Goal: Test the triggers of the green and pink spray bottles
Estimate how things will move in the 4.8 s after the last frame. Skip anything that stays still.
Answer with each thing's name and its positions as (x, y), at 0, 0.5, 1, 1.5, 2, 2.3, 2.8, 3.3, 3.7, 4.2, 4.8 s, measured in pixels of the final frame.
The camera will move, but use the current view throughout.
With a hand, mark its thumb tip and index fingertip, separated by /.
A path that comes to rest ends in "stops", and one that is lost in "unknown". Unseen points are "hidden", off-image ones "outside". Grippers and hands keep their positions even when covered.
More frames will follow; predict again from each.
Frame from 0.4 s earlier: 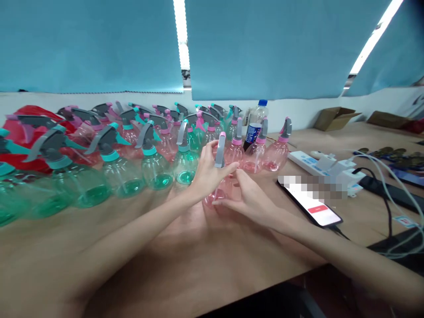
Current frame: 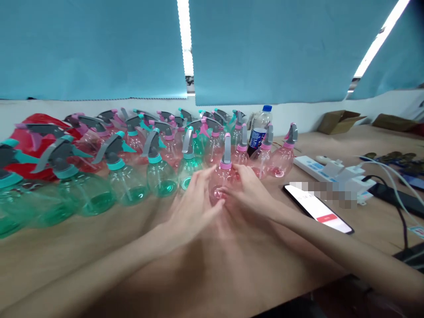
pink spray bottle with grey trigger head: (224, 177) (218, 162) (216, 158) (219, 152) stops
pink spray bottle with grey trigger head: (240, 155) (240, 155) (240, 155) (240, 155) (241, 156) (247, 168) (236, 187) (212, 194) stops
left hand: (220, 200)/(218, 169) (204, 220)/(208, 209) (215, 208)/(219, 196) (235, 192)/(236, 184) (236, 185)/(235, 183) (240, 164)/(231, 150) (249, 173)/(244, 161) (218, 182)/(223, 167) (220, 182)/(231, 172) (217, 182)/(215, 180) (218, 185)/(224, 174)
right hand: (221, 186)/(227, 166) (214, 172)/(222, 154) (218, 172)/(222, 149) (243, 161)/(248, 145) (234, 160)/(241, 150) (240, 173)/(248, 163) (225, 208)/(233, 180) (231, 188)/(225, 193) (230, 203)/(229, 195) (229, 203)/(227, 188) (229, 203)/(226, 189)

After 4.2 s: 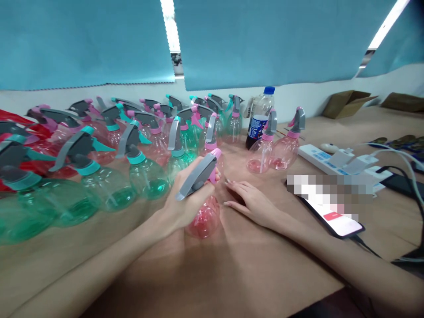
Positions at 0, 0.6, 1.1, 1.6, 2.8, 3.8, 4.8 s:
left hand: (211, 185)/(207, 183) (212, 189)/(218, 176) (213, 186)/(226, 164) (213, 187)/(227, 165) (212, 186)/(217, 183) (214, 188)/(223, 175) (215, 193)/(227, 163)

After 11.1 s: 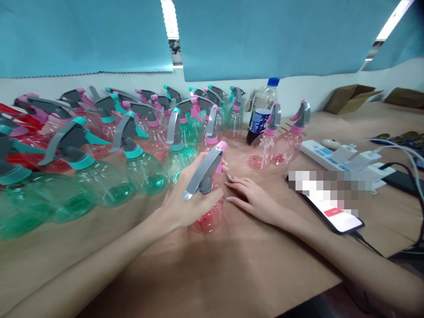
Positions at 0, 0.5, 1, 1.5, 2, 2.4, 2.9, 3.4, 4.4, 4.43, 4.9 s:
pink spray bottle with grey trigger head: hidden hidden (206, 199) (208, 199) (216, 198) (243, 188) (243, 153) (239, 146) stops
right hand: (228, 199)/(224, 185) (228, 199)/(223, 185) (228, 199)/(223, 186) (230, 202)/(225, 187) (230, 227)/(225, 192) (237, 208)/(240, 181) (239, 165)/(247, 150) (238, 156)/(246, 142) (257, 146)/(267, 133) (256, 145)/(267, 133) (259, 149)/(271, 139)

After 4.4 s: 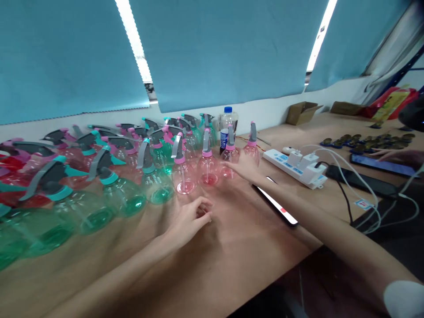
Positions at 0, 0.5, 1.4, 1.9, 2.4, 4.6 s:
pink spray bottle with grey trigger head: (229, 157) (230, 158) (219, 194) (173, 225) (142, 240) (148, 224)
left hand: (211, 213)/(212, 210) (213, 212)/(214, 208) (213, 204)/(199, 180) (184, 201)/(175, 181) (149, 212)/(152, 192) (156, 206)/(162, 191)
right hand: (222, 162)/(231, 150) (225, 165)/(235, 155) (211, 205)/(221, 185) (158, 256)/(178, 214) (154, 244)/(167, 209) (187, 228)/(185, 210)

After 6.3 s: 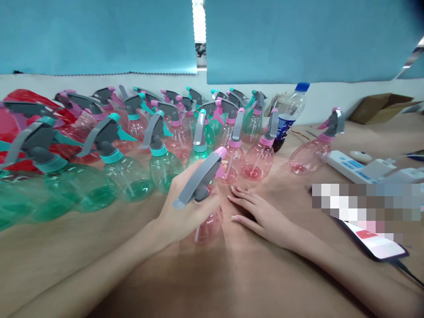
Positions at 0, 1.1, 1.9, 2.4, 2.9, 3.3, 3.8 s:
left hand: (212, 190)/(214, 185) (215, 190)/(219, 177) (213, 192)/(215, 185) unknown

